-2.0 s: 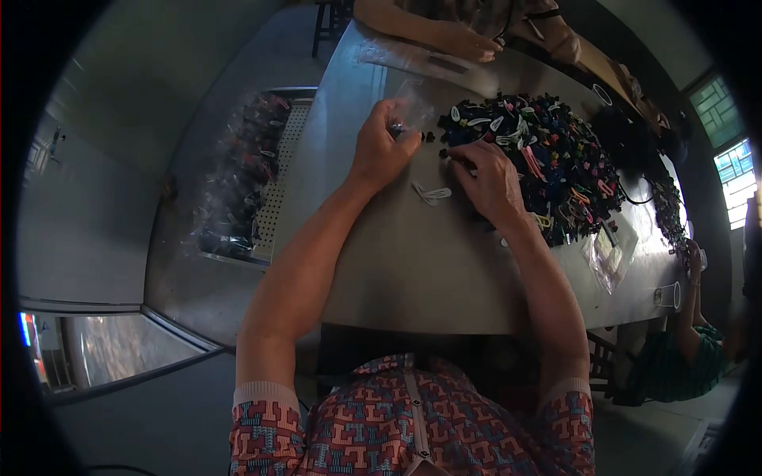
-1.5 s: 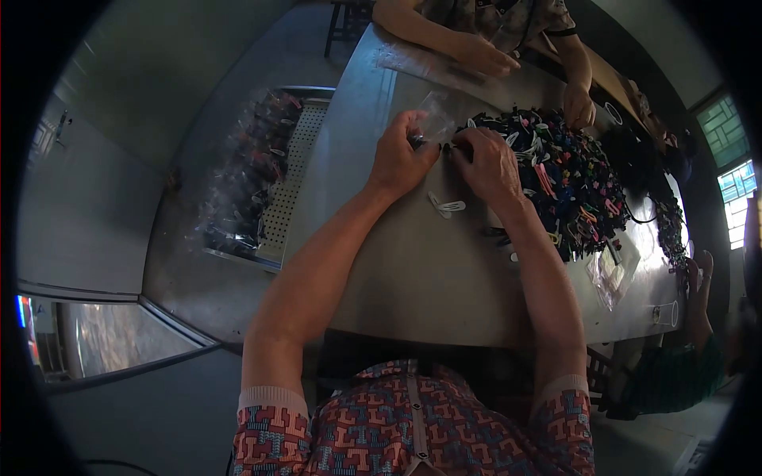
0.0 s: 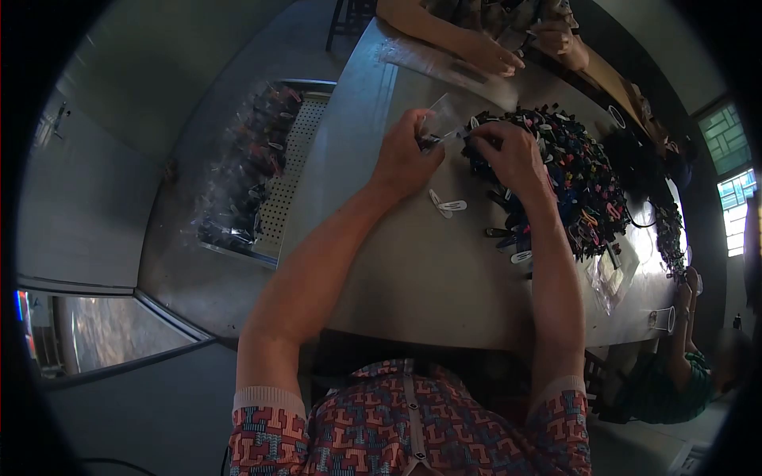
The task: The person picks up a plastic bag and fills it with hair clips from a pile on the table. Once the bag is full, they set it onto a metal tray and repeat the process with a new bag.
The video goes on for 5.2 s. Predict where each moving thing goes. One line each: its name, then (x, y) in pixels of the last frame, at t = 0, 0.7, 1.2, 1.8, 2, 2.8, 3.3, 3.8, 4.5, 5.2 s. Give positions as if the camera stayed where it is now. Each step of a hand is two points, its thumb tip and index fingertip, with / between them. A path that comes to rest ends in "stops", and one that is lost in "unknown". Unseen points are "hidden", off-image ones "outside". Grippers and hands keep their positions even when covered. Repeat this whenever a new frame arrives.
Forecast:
clear plastic bag with dark clips: (438, 124) (435, 119) (437, 121) (442, 131) (431, 128) (445, 133) (379, 60) (257, 110) (266, 116) (257, 212)
left hand: (440, 149)/(428, 116) (436, 142)/(426, 113) (438, 141)/(428, 112) (444, 155)/(438, 118) (447, 150)/(442, 123) (433, 119)/(432, 115) (359, 49)/(359, 53) (227, 98)/(231, 101) (245, 107)/(248, 103) (254, 206)/(252, 206)
right hand: (478, 142)/(478, 132) (467, 151)/(468, 141) (451, 143)/(452, 133) (457, 132)/(458, 118) (482, 111)/(478, 97) (472, 132)/(468, 128) (523, 185)/(512, 175) (492, 309)/(488, 302) (490, 307)/(487, 300) (488, 303)/(484, 295)

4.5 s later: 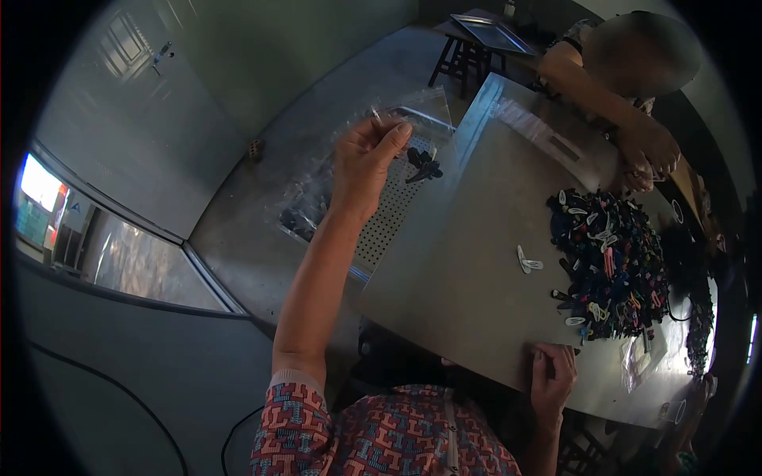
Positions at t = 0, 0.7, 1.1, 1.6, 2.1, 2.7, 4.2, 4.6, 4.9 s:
clear plastic bag with dark clips: (419, 143) (348, 217) (334, 204) hidden hidden hidden hidden hidden hidden
clear plastic zip bag: hidden hidden hidden hidden (646, 355) (646, 355) (649, 307) (578, 256) (572, 237)
left hand: (405, 128)/(405, 125) (347, 211)/(345, 210) (338, 206)/(329, 200) (351, 227)/(351, 216) (353, 221)/(355, 203) (529, 221)/(534, 212) (555, 232)/(556, 216) (565, 249)/(567, 243) (555, 233)/(555, 236)
right hand: (541, 356)/(540, 349) (540, 351)/(539, 344) (541, 351)/(540, 345) (541, 351)/(544, 342) (538, 355)/(546, 345) (538, 359)/(545, 351) (671, 313)/(665, 307) (600, 240)/(585, 242) (616, 248)/(591, 237)

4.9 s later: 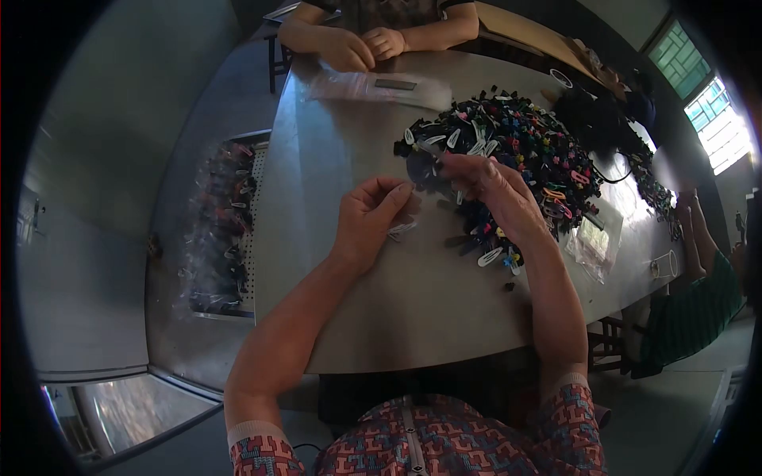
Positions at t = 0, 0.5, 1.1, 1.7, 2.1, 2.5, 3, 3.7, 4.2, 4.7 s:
clear plastic zip bag: (425, 178) (438, 188) (431, 192) (426, 187) (427, 194) (420, 207) (413, 210) (407, 218) (394, 190) (384, 177)
left hand: (402, 187)/(407, 188) (417, 197)/(418, 190) (417, 209)/(418, 204) (420, 211)/(420, 208) (419, 213)/(415, 197) (410, 213)/(405, 190) (395, 229)/(399, 168) (388, 226)/(408, 176) (381, 214)/(386, 163) (372, 205)/(375, 156)
right hand: (484, 161)/(451, 164) (452, 195)/(446, 195) (456, 186)/(460, 167) (437, 210)/(439, 193) (438, 214)/(438, 202) (434, 228)/(430, 210) (430, 236)/(418, 216) (418, 250)/(400, 229) (440, 217)/(424, 197) (436, 193)/(432, 180)

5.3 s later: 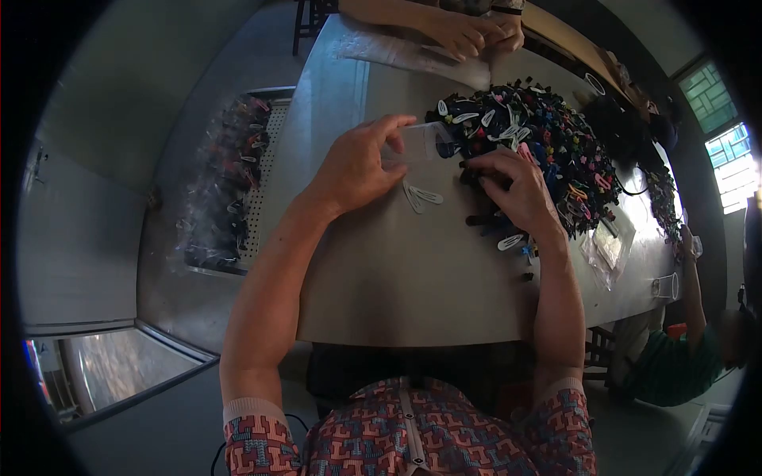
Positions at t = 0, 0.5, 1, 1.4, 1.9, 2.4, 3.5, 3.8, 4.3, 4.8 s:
clear plastic zip bag: (419, 143) (406, 131) (404, 136) (406, 136) (413, 145) (405, 130) (405, 131) (404, 131) (413, 138) (409, 134)
left hand: (402, 167)/(412, 121) (392, 156)/(395, 113) (389, 152)/(394, 112) (391, 158)/(394, 120) (403, 164)/(406, 128) (397, 155)/(394, 121) unknown
right hand: (485, 183)/(474, 165) (468, 139)/(464, 126) (433, 119)/(433, 115) (452, 128)/(451, 119) (430, 137)/(434, 127) (469, 132)/(468, 118) (451, 155)/(455, 141) (455, 151)/(456, 141) (452, 140)/(443, 127) (447, 147)/(447, 136)

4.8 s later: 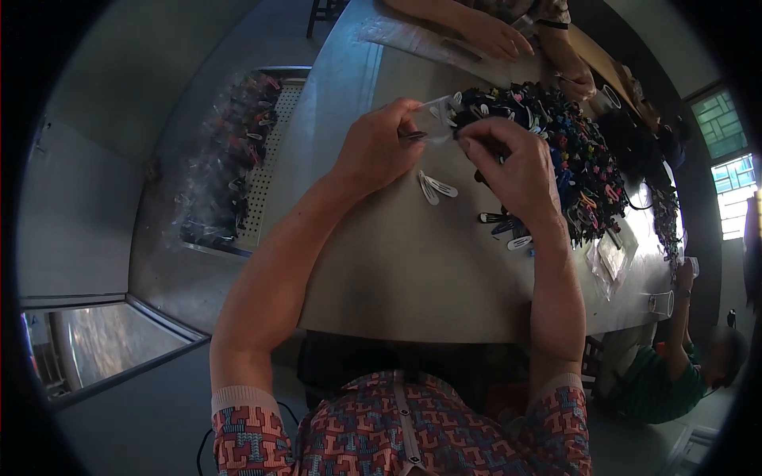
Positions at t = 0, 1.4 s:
left hand: (421, 146)/(419, 110) (438, 159)/(435, 122)
right hand: (472, 140)/(472, 129) (462, 124)/(462, 105)

